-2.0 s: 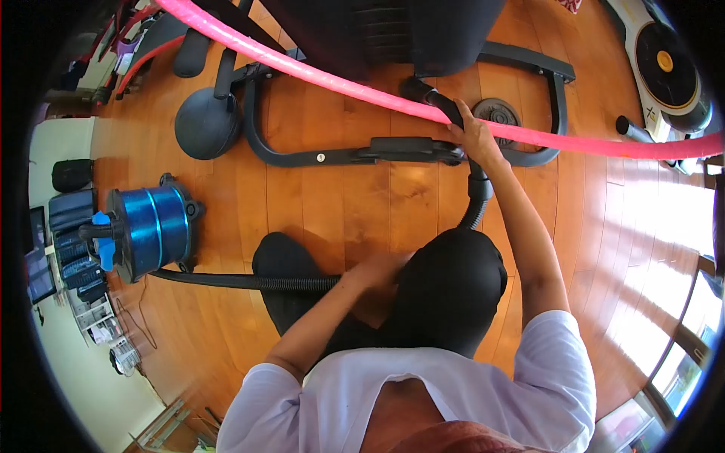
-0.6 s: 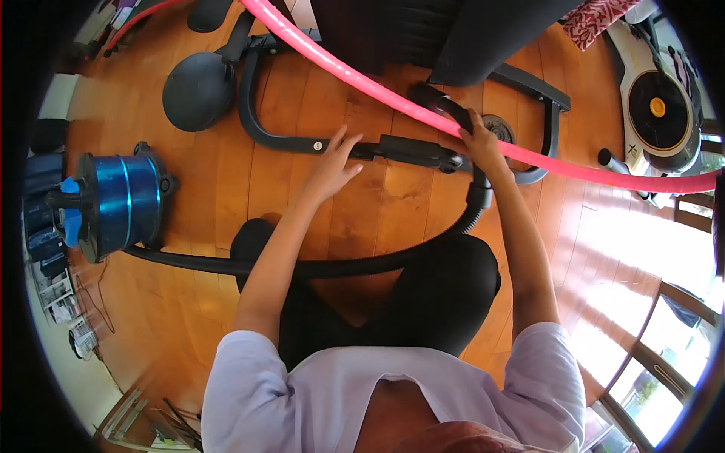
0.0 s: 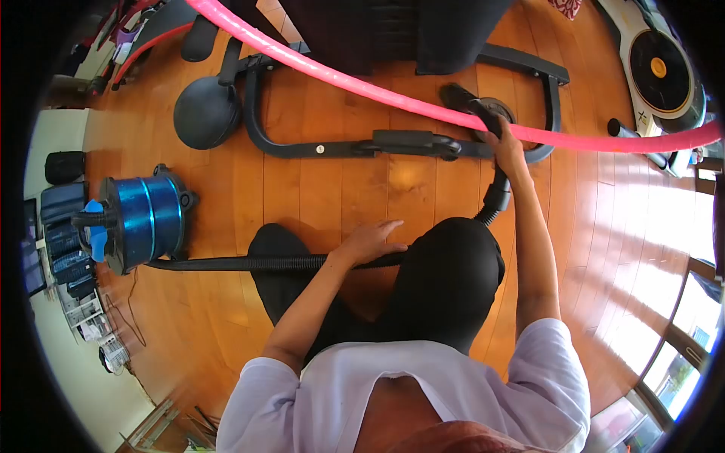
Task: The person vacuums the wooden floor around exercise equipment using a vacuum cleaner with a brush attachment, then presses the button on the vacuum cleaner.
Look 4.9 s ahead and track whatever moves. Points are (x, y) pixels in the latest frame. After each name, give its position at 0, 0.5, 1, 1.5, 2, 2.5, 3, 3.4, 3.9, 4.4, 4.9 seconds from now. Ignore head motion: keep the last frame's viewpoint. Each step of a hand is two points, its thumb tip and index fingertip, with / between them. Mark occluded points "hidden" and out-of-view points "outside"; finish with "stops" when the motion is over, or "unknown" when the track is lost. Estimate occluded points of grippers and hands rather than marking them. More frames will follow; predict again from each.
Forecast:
black vacuum hose with brush nozzle: (487, 117) (529, 128) (500, 166) (499, 171) (493, 139) (453, 129) (445, 116) (473, 132) (487, 153) (506, 166) (505, 201)
pink hula hoop: (442, 114) (442, 114) (452, 110) (477, 111) (499, 115) (500, 113) (500, 112) (500, 114) (499, 124) (508, 115) (494, 127)
left hand: (401, 244)/(397, 218) (369, 96)/(361, 101) (364, 78)/(364, 79) (385, 51)/(373, 44) (408, 13)/(395, 3) (406, 11)/outside (403, 13)/(389, 1) (401, 23)/(384, 9) (382, 49)/(364, 39) (405, 27)/(389, 14) (390, 54)/(369, 41)
right hand: (484, 133)/(497, 115) (532, 179)/(549, 144) (505, 207)/(519, 174) (505, 210)/(517, 175) (504, 171)/(502, 132) (480, 155)/(462, 120) (470, 144)/(456, 110) (480, 158)/(481, 120) (496, 184)/(498, 146) (516, 208)/(521, 164) (509, 240)/(518, 200)

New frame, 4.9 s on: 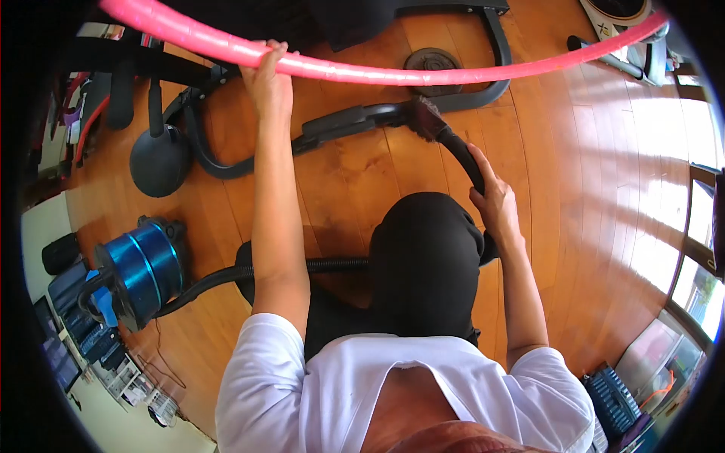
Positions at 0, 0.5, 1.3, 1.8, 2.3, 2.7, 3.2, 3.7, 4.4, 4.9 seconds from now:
black vacuum hose with brush nozzle: (460, 151) (524, 148) (424, 138) (509, 155) (369, 168) (354, 166) (266, 187) (253, 267) (256, 255) (281, 324)
pink hula hoop: (402, 77) (398, 101) (371, 108) (200, 266) stops
left hand: (282, 46)/(260, 43) (283, 75)/(266, 71) (283, 81)/(281, 82) (266, 164)/(255, 156) (310, 286)/(307, 267) (314, 320)/(318, 306) (268, 343)/(269, 329) (308, 335)/(309, 330) (307, 344)/(311, 342) (314, 349)/(316, 348)
right hand: (476, 192)/(474, 146) (522, 186)/(536, 150) (452, 172)/(440, 125) (519, 208)/(528, 165) (416, 202)/(390, 176) (362, 178)/(342, 152) (262, 200)/(256, 185) (257, 270)/(246, 263) (263, 260)/(252, 251) (285, 324)/(276, 323)

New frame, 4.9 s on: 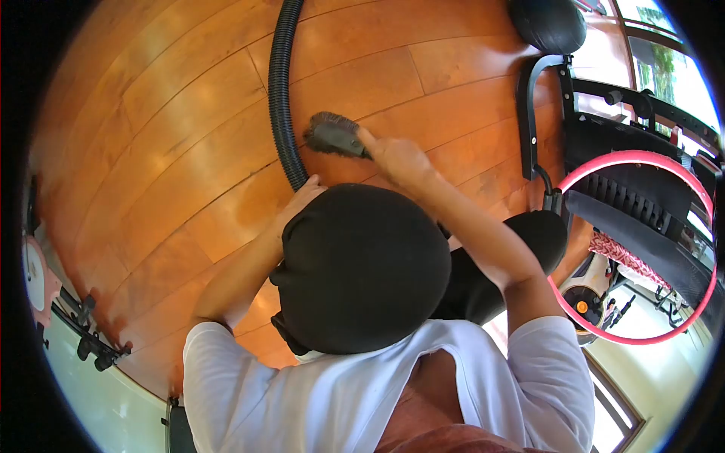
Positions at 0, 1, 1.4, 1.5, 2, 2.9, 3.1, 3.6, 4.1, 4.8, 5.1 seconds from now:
black vacuum hose with brush nozzle: (372, 147) (465, 97) (500, 53) (422, 97) (360, 114) (354, 139) (400, 124) (357, 129) (238, 179) (194, 208) (203, 185)
left hand: (336, 211)/(337, 211) (346, 197)/(342, 198) (430, 169)/(435, 144) (418, 178)/(423, 145) (366, 132)/(341, 60) (331, 151)/(333, 138) (380, 138)/(381, 122) (333, 138)/(335, 126) (228, 193)/(221, 179) (188, 218)/(181, 206) (205, 199)/(193, 185)
right hand: (380, 157)/(369, 136) (459, 110)/(460, 80) (515, 94)/(493, 33) (448, 121)/(403, 70) (371, 134)/(349, 99) (404, 143)/(396, 127) (443, 139)/(441, 120) (403, 133)/(390, 114) (277, 173)/(258, 155) (215, 214)/(205, 192) (230, 188)/(219, 166)

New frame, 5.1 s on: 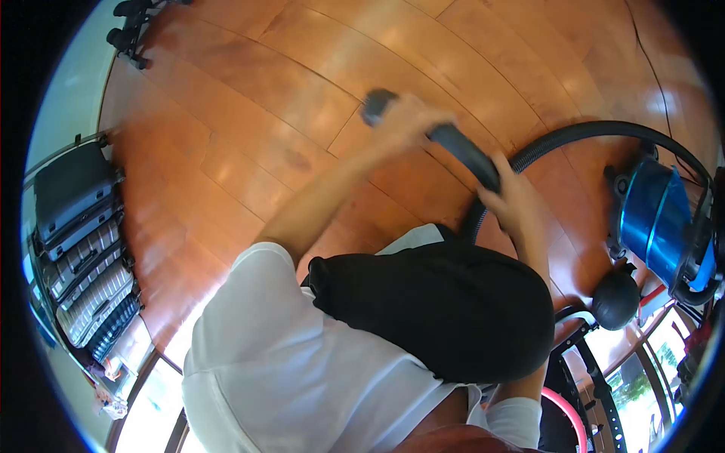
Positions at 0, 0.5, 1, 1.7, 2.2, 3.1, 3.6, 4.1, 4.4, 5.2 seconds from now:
black vacuum hose with brush nozzle: (460, 146) (459, 85) (557, 166) (559, 151) (593, 281) (471, 342) (440, 310) (387, 295) (421, 333) (327, 346)
left hand: (433, 142)/(449, 129) (436, 72)/(455, 64) (545, 148)/(557, 147) (548, 134)/(558, 128) (590, 265)/(598, 262) (349, 404)/(358, 399) (368, 443)/(363, 432) outside/(339, 447) (328, 449)/(314, 440) (386, 366)/(375, 348)
right hand: (481, 187)/(490, 166) (477, 126)/(488, 105) (551, 203)/(562, 191) (561, 196)/(568, 178) (578, 314)/(591, 301) (491, 362)/(497, 344) (455, 339)/(467, 322) (416, 322)/(418, 302) (445, 363)/(450, 352) (333, 372)/(337, 337)

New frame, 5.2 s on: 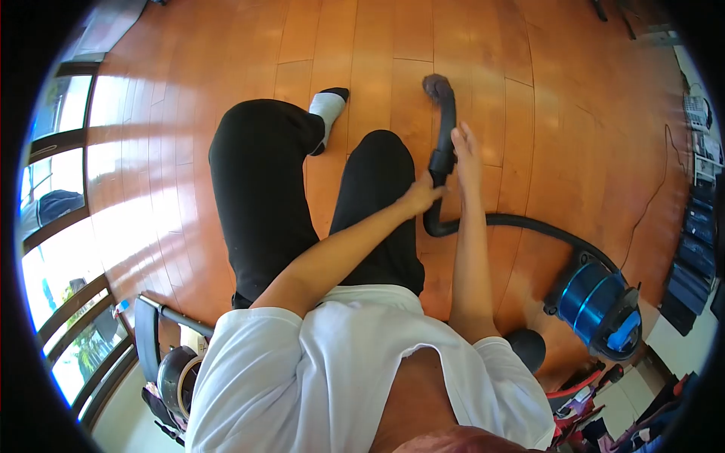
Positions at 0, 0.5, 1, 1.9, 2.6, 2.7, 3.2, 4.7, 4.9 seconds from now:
black vacuum hose with brush nozzle: (447, 122) (445, 134) (398, 146) (407, 65) (402, 19) (401, 3) outside (437, 16) outside
left hand: (449, 189)/(436, 175) (438, 252)/(433, 224) (341, 144)/(346, 105) (390, 157)/(397, 129) (397, 68)/(406, 61) (421, 43)/(427, 42) outside (419, 7)/outside (420, 7)/outside
right hand: (453, 132)/(462, 126) (440, 144)/(458, 129) (399, 170)/(414, 140) (405, 81)/(416, 53) (400, 29)/(414, 17) (396, 10)/(410, 1) outside (433, 31)/(445, 10) outside

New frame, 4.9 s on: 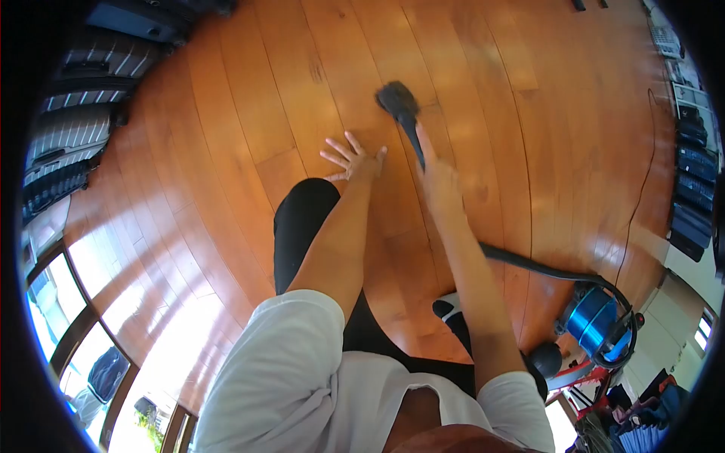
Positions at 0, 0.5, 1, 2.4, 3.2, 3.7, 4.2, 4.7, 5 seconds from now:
black vacuum hose with brush nozzle: (413, 136) (506, 214) (553, 245) (555, 122) (532, 70) (514, 59) (466, 41) outside (467, 75)
left hand: (386, 148)/(344, 134) (386, 148)/(344, 133) (389, 148)/(345, 133) (599, 160)/(599, 120) (576, 162)/(564, 113) (577, 172)/(569, 127) (585, 190)/(572, 140) (578, 204)/(568, 156) (559, 198)/(548, 151)
right hand: (420, 165)/(423, 126) (509, 235)/(518, 206) (546, 260)/(559, 252) (555, 141)/(562, 132) (533, 86)/(541, 82) (513, 69)/(523, 59) (476, 57)/(482, 46) (447, 12)/(452, 1) (476, 91)/(482, 82)

